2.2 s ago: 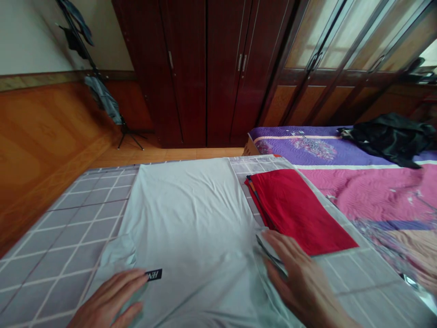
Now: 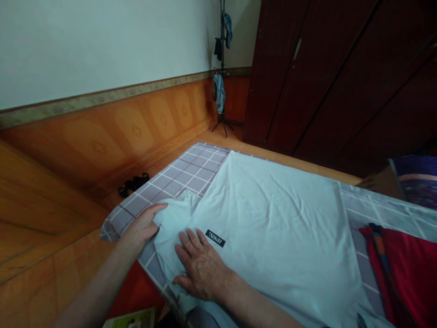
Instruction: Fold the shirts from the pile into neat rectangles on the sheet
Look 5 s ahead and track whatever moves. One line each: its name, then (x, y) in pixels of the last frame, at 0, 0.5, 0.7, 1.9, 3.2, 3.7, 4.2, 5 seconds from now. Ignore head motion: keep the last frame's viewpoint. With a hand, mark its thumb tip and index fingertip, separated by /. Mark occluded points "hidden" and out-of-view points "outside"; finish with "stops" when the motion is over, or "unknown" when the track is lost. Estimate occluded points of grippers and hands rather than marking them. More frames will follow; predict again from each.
pale blue T-shirt: (266, 239) (269, 237) (269, 238) (260, 239) (262, 231) (261, 230) (259, 238) (262, 252)
left hand: (170, 205)/(169, 205) (192, 256)/(204, 231) (178, 260)/(191, 242) (201, 201)/(205, 199) (219, 199)/(217, 199) (174, 251)/(177, 241) (154, 266)/(163, 266) (209, 241)/(217, 217)
right hand: (172, 287)/(175, 248) (228, 211)/(228, 205) (224, 213)/(228, 203) (182, 273)/(177, 273) (179, 267)/(181, 270) (216, 240)/(212, 228) (233, 249)/(226, 255) (257, 263)/(257, 236)

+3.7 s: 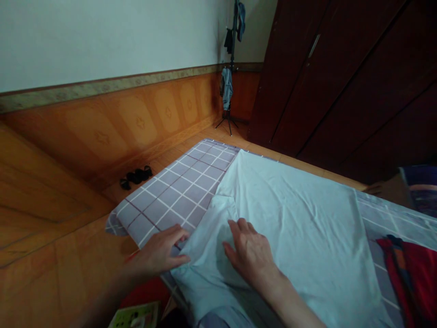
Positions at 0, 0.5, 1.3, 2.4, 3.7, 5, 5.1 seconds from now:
pale blue T-shirt: (283, 239) (281, 247) (285, 262) (285, 262) (268, 269) (268, 231) (266, 230)
left hand: (186, 252)/(189, 242) (165, 266)/(174, 267) (222, 243)/(230, 220) (240, 221)/(242, 204) outside (366, 319)/(366, 288) (353, 317)/(355, 274)
right hand: (231, 244)/(227, 231) (248, 255)/(241, 260) (273, 270)/(273, 242) (303, 211)/(311, 201) outside outside/(310, 319) outside

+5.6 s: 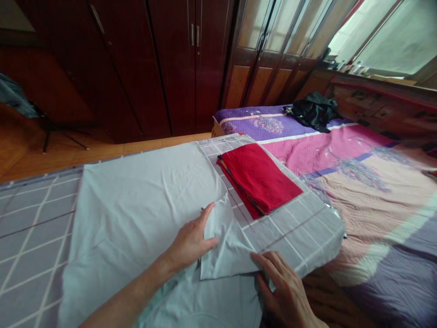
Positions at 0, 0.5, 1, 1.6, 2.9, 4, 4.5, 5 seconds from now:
pale blue T-shirt: (152, 228) (152, 225) (153, 223) (155, 224) (155, 224) (155, 224) (172, 229) (171, 231)
left hand: (213, 237)/(214, 203) (201, 226)/(212, 208) (196, 226)/(209, 206) (223, 246)/(221, 213) (224, 252)/(216, 210) outside/(157, 312) outside outside
right hand: (263, 271)/(251, 256) (264, 285)/(246, 273) (260, 288)/(247, 282) (230, 242)/(222, 222) (220, 250)/(218, 215) (252, 325)/(224, 310) (249, 310)/(235, 307) (246, 318)/(227, 297)

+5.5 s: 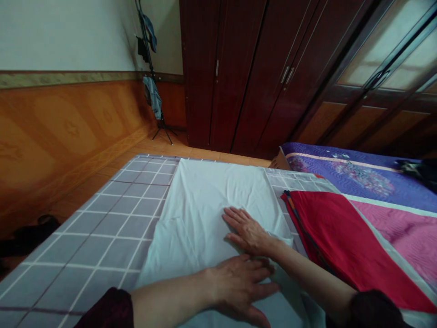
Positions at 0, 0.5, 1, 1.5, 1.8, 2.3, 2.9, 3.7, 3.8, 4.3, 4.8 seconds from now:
pale blue T-shirt: (220, 232) (220, 232) (220, 232) (220, 232) (217, 219) (213, 215) (214, 222) stops
left hand: outside/(281, 283) (262, 295)/(272, 284) (257, 268)/(266, 257) (190, 187)/(186, 175) (186, 168)/(183, 163) (186, 158)/(183, 156) (189, 166)/(189, 165) (212, 179)/(209, 167) (215, 184)/(214, 172) (210, 217)/(212, 195) (194, 200)/(187, 183)
right hand: (228, 233)/(223, 214) (234, 181)/(240, 174) (241, 183)/(244, 175) (241, 185)/(243, 177) (241, 184)/(242, 177) (242, 183)/(243, 177) (242, 183)/(243, 177) (249, 181)/(257, 173) (245, 183)/(252, 173) (229, 189)/(233, 177) (247, 199)/(255, 187)

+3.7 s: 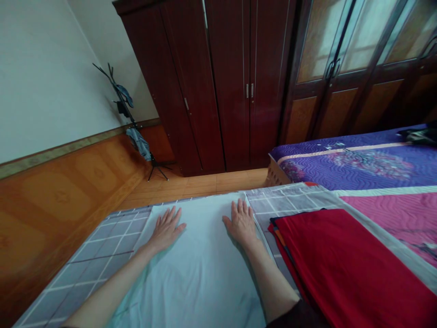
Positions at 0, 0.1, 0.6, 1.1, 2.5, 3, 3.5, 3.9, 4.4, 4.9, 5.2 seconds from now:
pale blue T-shirt: (199, 275) (199, 275) (199, 275) (199, 275) (199, 275) (209, 314) outside (208, 288) (212, 270) (215, 270) (215, 260)
left hand: (183, 226)/(180, 211) (186, 233)/(185, 216) (173, 293)/(175, 256) (156, 268)/(151, 243) outside outside unknown
right hand: (226, 217)/(234, 202) (221, 220)/(228, 205) (197, 240)/(203, 219) (223, 246)/(232, 224) unknown

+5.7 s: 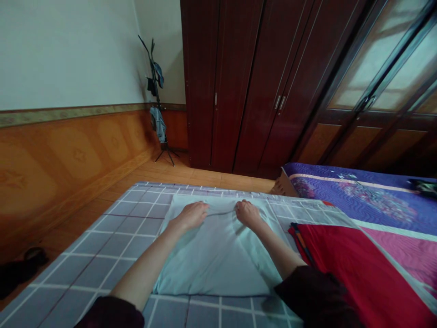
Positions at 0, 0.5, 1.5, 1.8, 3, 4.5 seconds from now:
pale blue T-shirt: (220, 241) (219, 243) (224, 240) (225, 241) (231, 236) (215, 241)
left hand: (204, 214)/(209, 212) (205, 201)/(206, 203) (203, 197)/(205, 197) (204, 197)/(206, 196) (175, 232)/(179, 222) (158, 280)/(154, 266)
right hand: (234, 211)/(238, 209) (246, 205)/(243, 201) (242, 203)/(242, 198) (243, 204)/(241, 200) outside (302, 273)/(304, 281)

